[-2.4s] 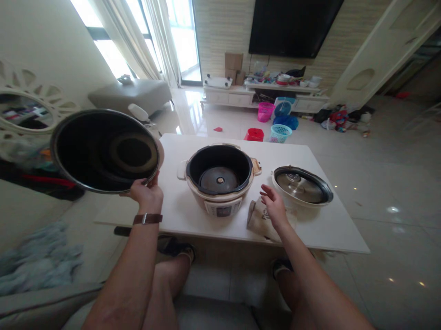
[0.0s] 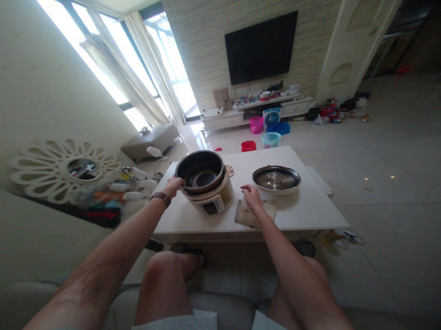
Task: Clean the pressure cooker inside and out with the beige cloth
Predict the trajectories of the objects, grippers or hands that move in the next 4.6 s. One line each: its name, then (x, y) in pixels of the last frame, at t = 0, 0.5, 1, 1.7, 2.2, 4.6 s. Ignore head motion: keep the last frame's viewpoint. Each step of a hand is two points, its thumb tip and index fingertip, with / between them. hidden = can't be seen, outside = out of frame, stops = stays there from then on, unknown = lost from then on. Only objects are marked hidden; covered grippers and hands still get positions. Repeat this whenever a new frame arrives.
pressure cooker lid: (276, 180) (276, 180) (276, 180) (279, 179) (280, 180) (232, 166)
left hand: (187, 183)/(183, 176) (190, 187)/(182, 178) (189, 184)/(175, 174) (229, 208)/(237, 201) (231, 211)/(239, 208) (179, 192)/(184, 194)
right hand: (243, 190)/(240, 189) (243, 189)/(241, 189) (250, 189)/(248, 188) (287, 188)/(291, 191) (283, 189)/(289, 188) (206, 152)/(220, 157)

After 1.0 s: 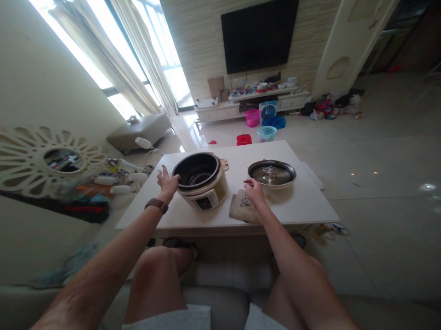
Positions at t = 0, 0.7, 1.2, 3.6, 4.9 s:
pressure cooker lid: (271, 174) (274, 174) (275, 175) (228, 160) (199, 170)
left hand: (181, 178)/(165, 168) (223, 204)/(232, 196) (226, 207)/(234, 203) (169, 187)/(175, 189) (174, 189)/(173, 177)
right hand: (246, 185)/(244, 183) (282, 183)/(286, 186) (278, 184)/(284, 183) (199, 143)/(215, 150) (182, 160)/(190, 155)

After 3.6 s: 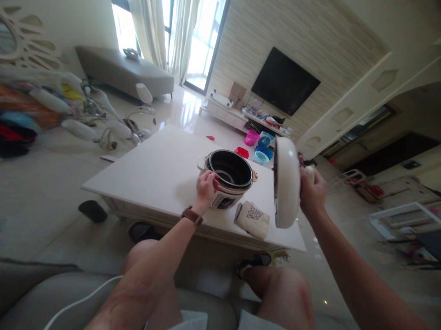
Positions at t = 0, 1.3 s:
pressure cooker lid: (287, 182) (227, 168)
left hand: (216, 176)/(218, 180) (208, 178)/(207, 164)
right hand: (290, 162)/(288, 171) (227, 154)/(232, 153)

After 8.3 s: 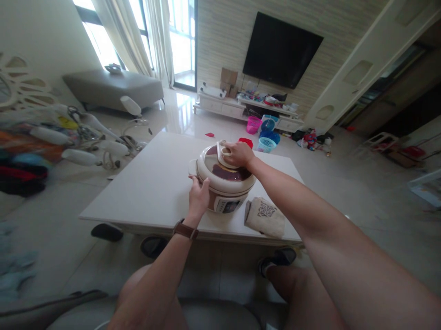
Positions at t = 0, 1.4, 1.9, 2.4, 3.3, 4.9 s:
pressure cooker lid: (225, 166) (225, 166) (225, 165) (225, 165) (224, 159) (238, 156)
pressure cooker body: (225, 191) hidden (224, 189) (224, 189) (223, 184) (235, 181)
right hand: (223, 156)/(225, 151) (220, 150)/(227, 146) (219, 149)/(227, 146) (219, 148)/(227, 145) (218, 143)/(226, 140) (237, 142)/(241, 140)

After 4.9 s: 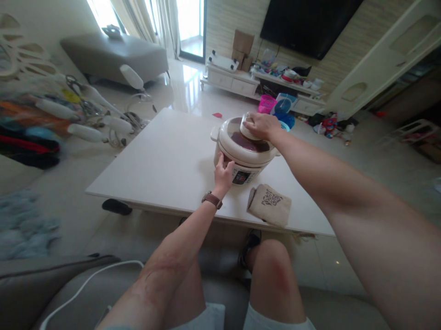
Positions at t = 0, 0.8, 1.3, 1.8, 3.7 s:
beige patterned cloth: (269, 204) (264, 203) (269, 201) (190, 145) (222, 165)
pressure cooker body: (241, 167) (246, 165) stops
left hand: (232, 161)/(223, 150) (234, 178)/(228, 171) (248, 187)/(257, 187) (204, 149)/(191, 139) (230, 165)/(220, 159)
right hand: (247, 122)/(252, 121) (274, 205)/(275, 204) (275, 194)/(273, 189) (276, 183)/(276, 182) (264, 175)/(264, 168)

